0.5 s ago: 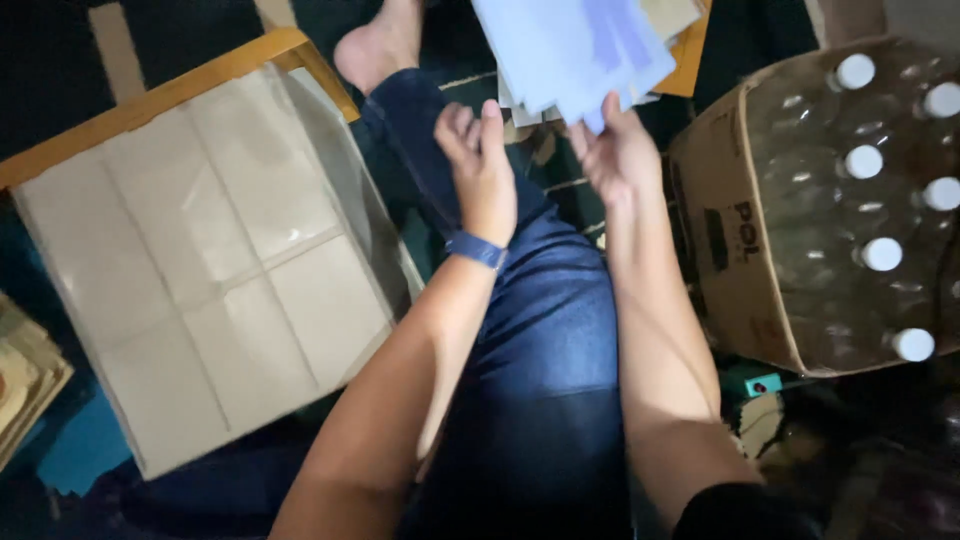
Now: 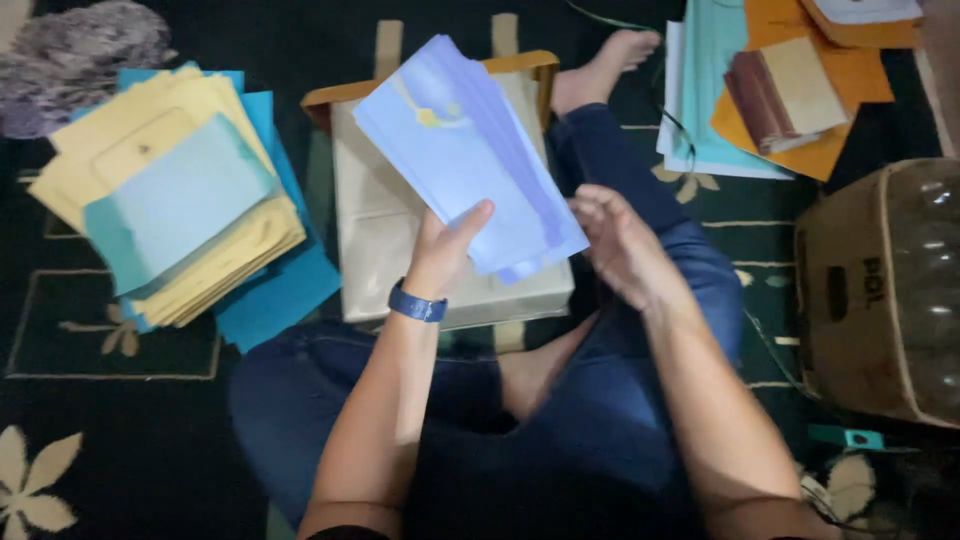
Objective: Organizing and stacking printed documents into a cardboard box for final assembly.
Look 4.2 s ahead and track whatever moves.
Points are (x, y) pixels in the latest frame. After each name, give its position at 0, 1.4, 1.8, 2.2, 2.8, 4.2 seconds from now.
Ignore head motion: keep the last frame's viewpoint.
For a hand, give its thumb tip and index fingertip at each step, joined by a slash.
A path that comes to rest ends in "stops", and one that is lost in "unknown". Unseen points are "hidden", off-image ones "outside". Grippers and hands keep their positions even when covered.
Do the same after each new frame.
stack of lavender printed papers: (470, 158) (465, 216) (461, 221) (464, 233) (506, 228) (506, 223)
left hand: (495, 205)/(490, 174) (452, 245)/(421, 205) (426, 222)/(425, 217) (411, 236)/(419, 232) (432, 246)/(433, 235) (543, 257)/(491, 235)
right hand: (596, 224)/(572, 187) (474, 256)/(482, 221) (472, 238)/(480, 227) (476, 245)/(479, 237) (516, 246)/(527, 237) (585, 223)/(577, 229)

